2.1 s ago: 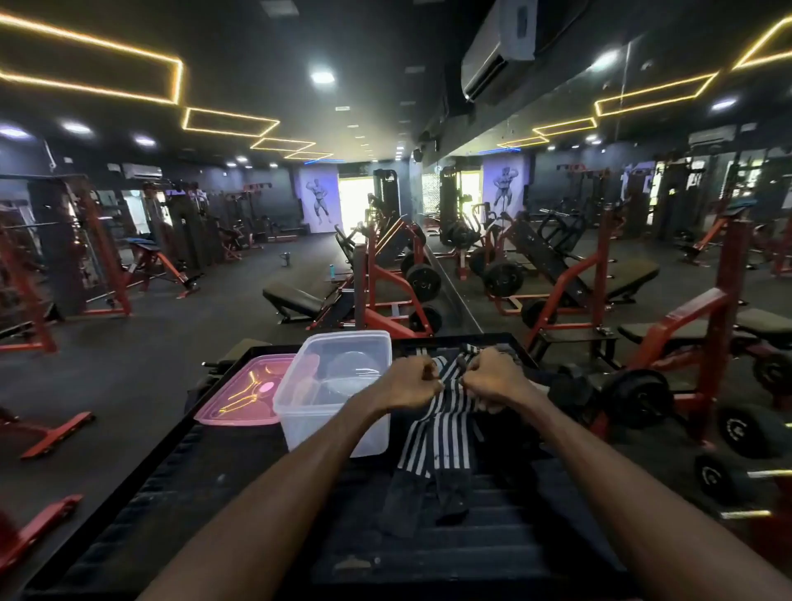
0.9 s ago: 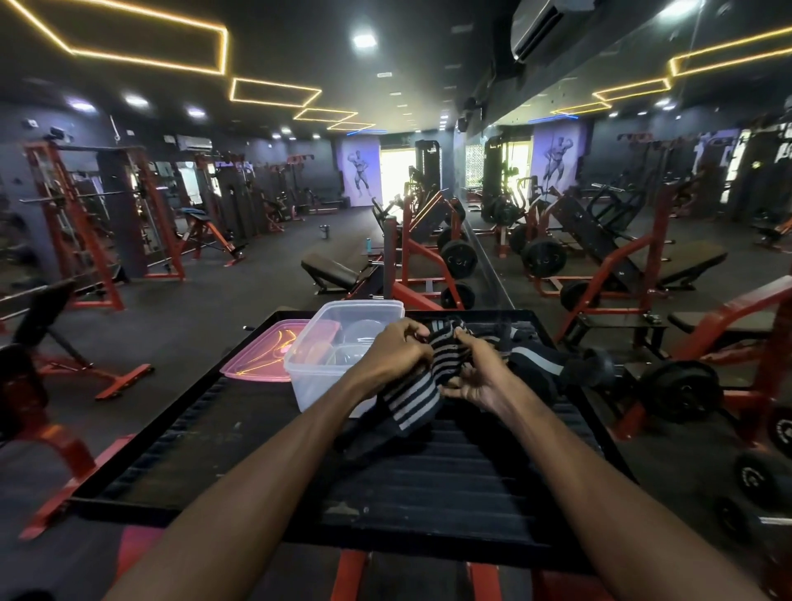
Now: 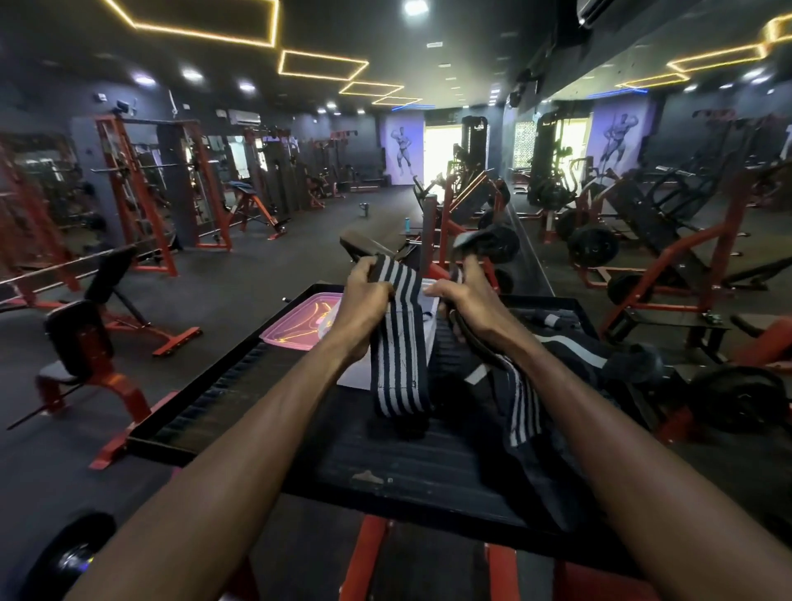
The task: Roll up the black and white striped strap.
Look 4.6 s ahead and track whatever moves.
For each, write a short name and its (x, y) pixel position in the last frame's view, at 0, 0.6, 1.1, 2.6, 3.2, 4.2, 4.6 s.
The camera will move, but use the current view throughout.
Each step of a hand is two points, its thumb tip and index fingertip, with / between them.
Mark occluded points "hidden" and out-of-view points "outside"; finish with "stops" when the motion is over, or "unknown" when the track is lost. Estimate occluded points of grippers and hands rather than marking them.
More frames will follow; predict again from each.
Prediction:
black and white striped strap: (505, 378) (362, 398) (337, 414) (294, 423) (297, 434) (290, 428) (291, 428)
black and white striped strap: (398, 337) (301, 411) (278, 424) (235, 415) stops
left hand: (384, 293)/(392, 266) (266, 337)/(256, 334) (243, 355)/(230, 343) (286, 352)/(292, 356) (274, 354)/(276, 352) (274, 353)/(274, 350) (277, 359)/(275, 346)
right hand: (418, 290)/(432, 267) (291, 376)/(285, 334) (277, 387)/(282, 349) (291, 368)/(308, 363) (279, 360)/(280, 357) (290, 356)/(279, 344) (288, 359)/(280, 349)

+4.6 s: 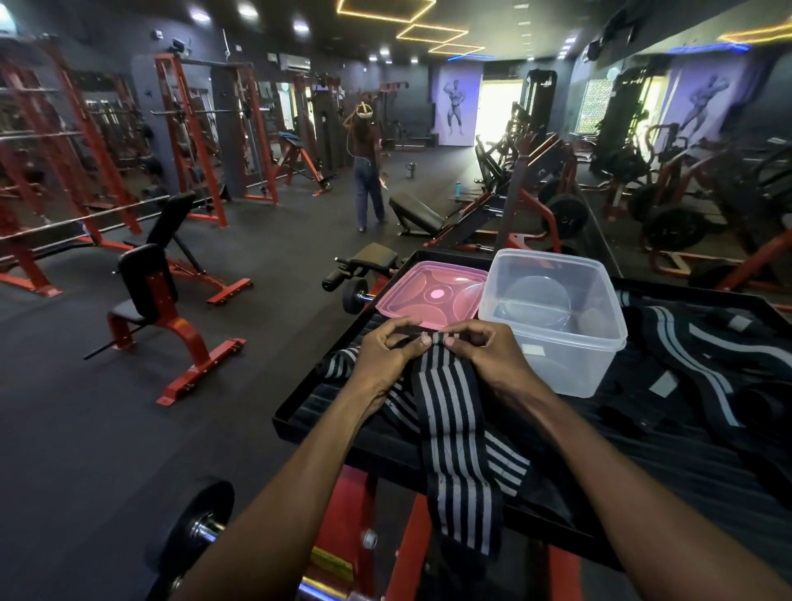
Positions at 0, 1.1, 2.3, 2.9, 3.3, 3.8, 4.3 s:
black and white striped strap: (453, 427) (452, 426) (450, 421) (440, 420) (434, 424) (432, 418) (433, 415)

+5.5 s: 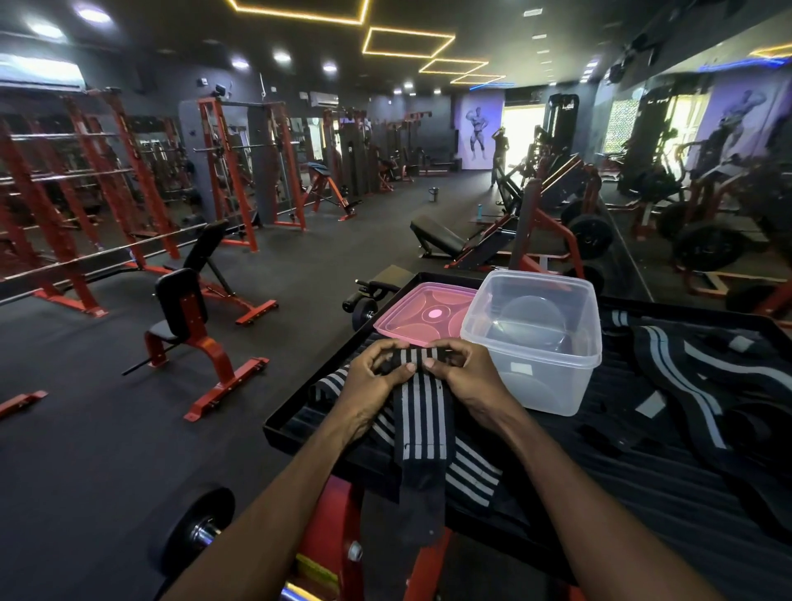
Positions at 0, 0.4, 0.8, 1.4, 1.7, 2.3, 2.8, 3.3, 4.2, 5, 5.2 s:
black and white striped strap: (423, 415) (420, 411) (418, 402) (421, 395) (417, 381) (420, 373) (418, 367) (414, 360) (410, 366) (420, 349) (416, 355)
left hand: (415, 366)/(409, 347) (413, 367)/(412, 354) (412, 365)/(405, 350) (409, 366)/(404, 351) (415, 372)/(410, 353) (408, 370)/(407, 350) (412, 367)/(410, 353) (415, 363)/(411, 355) (414, 384)/(414, 350) (404, 361)/(393, 336) (365, 346)/(361, 331)
right hand: (423, 363)/(422, 348) (419, 361)/(416, 354) (420, 363)/(421, 350) (421, 366)/(420, 349) (423, 370)/(422, 348) (418, 373)/(417, 346) (415, 369)/(418, 344) (420, 375)/(421, 348) (417, 382)/(415, 357) (424, 358)/(423, 341) (416, 371)/(418, 348)

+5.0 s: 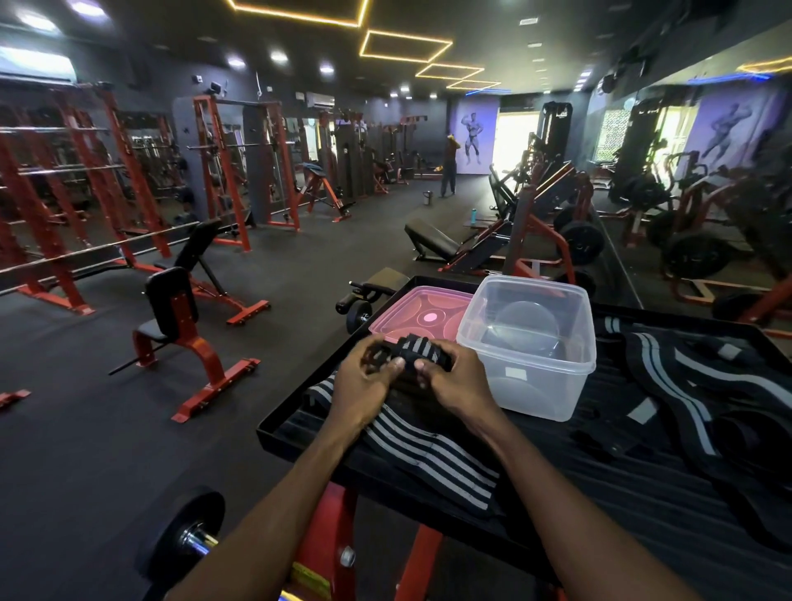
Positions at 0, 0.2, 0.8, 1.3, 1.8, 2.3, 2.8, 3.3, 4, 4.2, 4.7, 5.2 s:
black and white striped strap: (417, 353) (412, 360) (397, 356) (412, 358) (412, 358) (412, 358) hidden hidden hidden hidden hidden hidden
black and white striped strap: (408, 444) (408, 444) (408, 444) (417, 438) (420, 401) (438, 414) (477, 374) (417, 460) (362, 444) (366, 438) (363, 445) (373, 444)
left hand: (400, 365)/(389, 340) (361, 349)/(357, 334) (368, 363)/(375, 353) (414, 366)/(412, 365) (391, 348)/(383, 370) (388, 386)/(397, 386) (381, 366)/(372, 365) (390, 351)/(380, 338) (383, 356)/(387, 362) (386, 348)/(390, 355) (386, 354)/(391, 350) (387, 348)/(392, 352)
right hand: (420, 362)/(419, 346) (412, 375)/(413, 353) (404, 368)/(419, 348) (421, 405)/(427, 409) (436, 400)/(444, 401) (421, 401)/(419, 382) (458, 362)/(455, 367) (406, 358)/(409, 386) (399, 360)/(402, 363) (403, 352)/(402, 351) (398, 352)/(395, 348) (400, 351)/(395, 340)

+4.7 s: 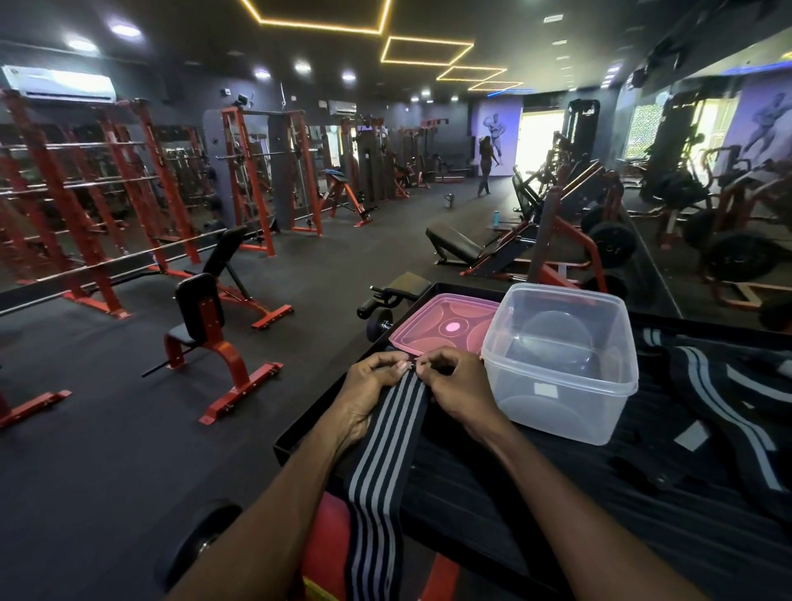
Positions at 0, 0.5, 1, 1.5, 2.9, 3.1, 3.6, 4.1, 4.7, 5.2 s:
black and white striped strap: (382, 465) (392, 465) (395, 477) (404, 476) (406, 467) (404, 469) (404, 471) (404, 470) (403, 465) (401, 462)

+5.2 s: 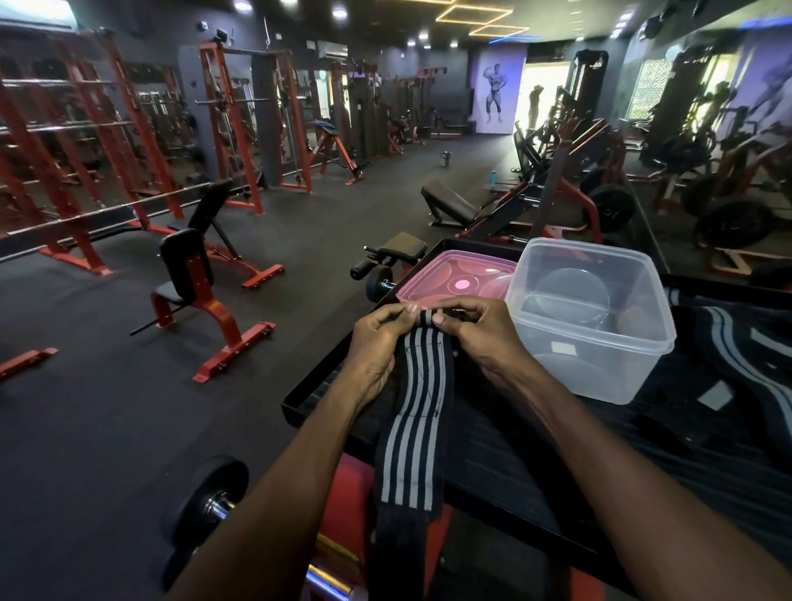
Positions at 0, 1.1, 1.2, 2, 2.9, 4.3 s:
black and white striped strap: (416, 421) (414, 402) (419, 397) (419, 369) (426, 357) (420, 323)

